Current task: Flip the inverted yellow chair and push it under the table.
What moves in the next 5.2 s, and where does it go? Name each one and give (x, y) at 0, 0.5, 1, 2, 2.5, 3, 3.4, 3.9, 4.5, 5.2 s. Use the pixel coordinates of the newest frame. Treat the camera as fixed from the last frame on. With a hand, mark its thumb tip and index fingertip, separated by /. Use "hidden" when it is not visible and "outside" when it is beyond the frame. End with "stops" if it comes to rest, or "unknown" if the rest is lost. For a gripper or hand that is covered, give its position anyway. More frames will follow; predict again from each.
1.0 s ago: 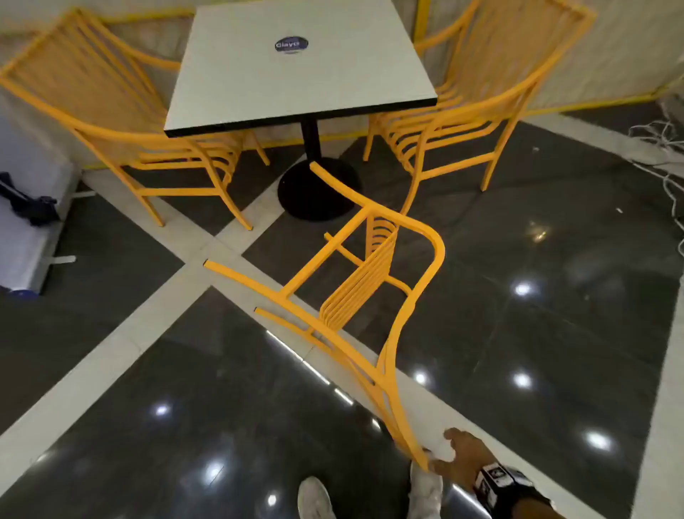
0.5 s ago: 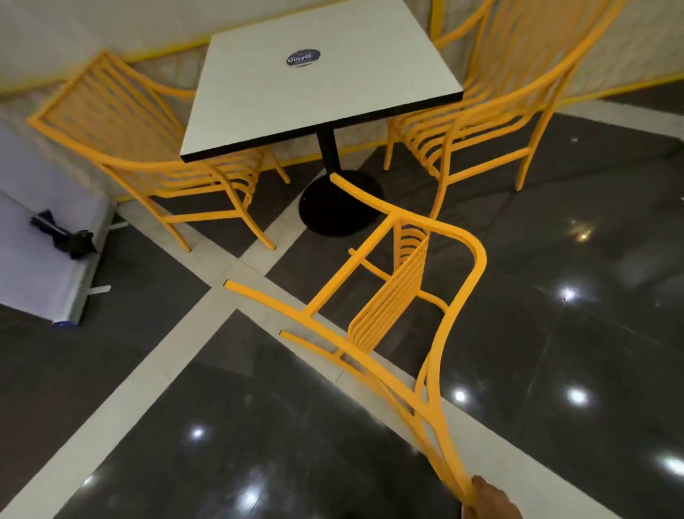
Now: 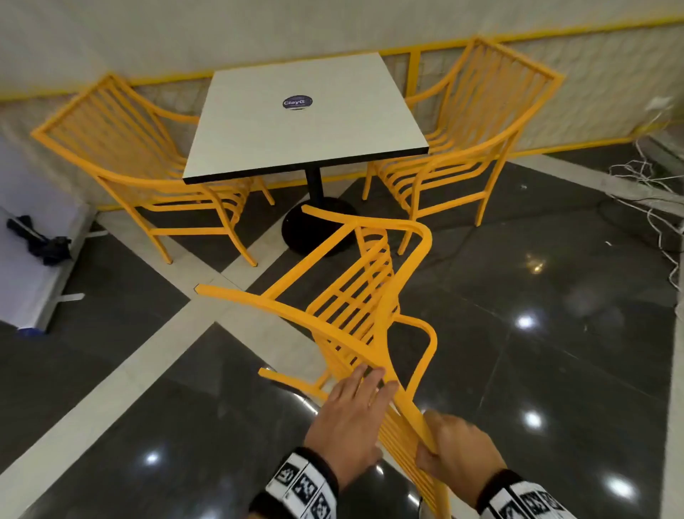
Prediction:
yellow slatted chair: (353, 332) (349, 326) (325, 323) hidden hidden hidden hidden hidden hidden hidden
left hand: (384, 449)/(401, 382) (362, 382)/(365, 374) (223, 375)/(221, 361) unknown
right hand: (418, 450)/(426, 434) (450, 495)/(446, 434) (457, 355)/(444, 340) unknown

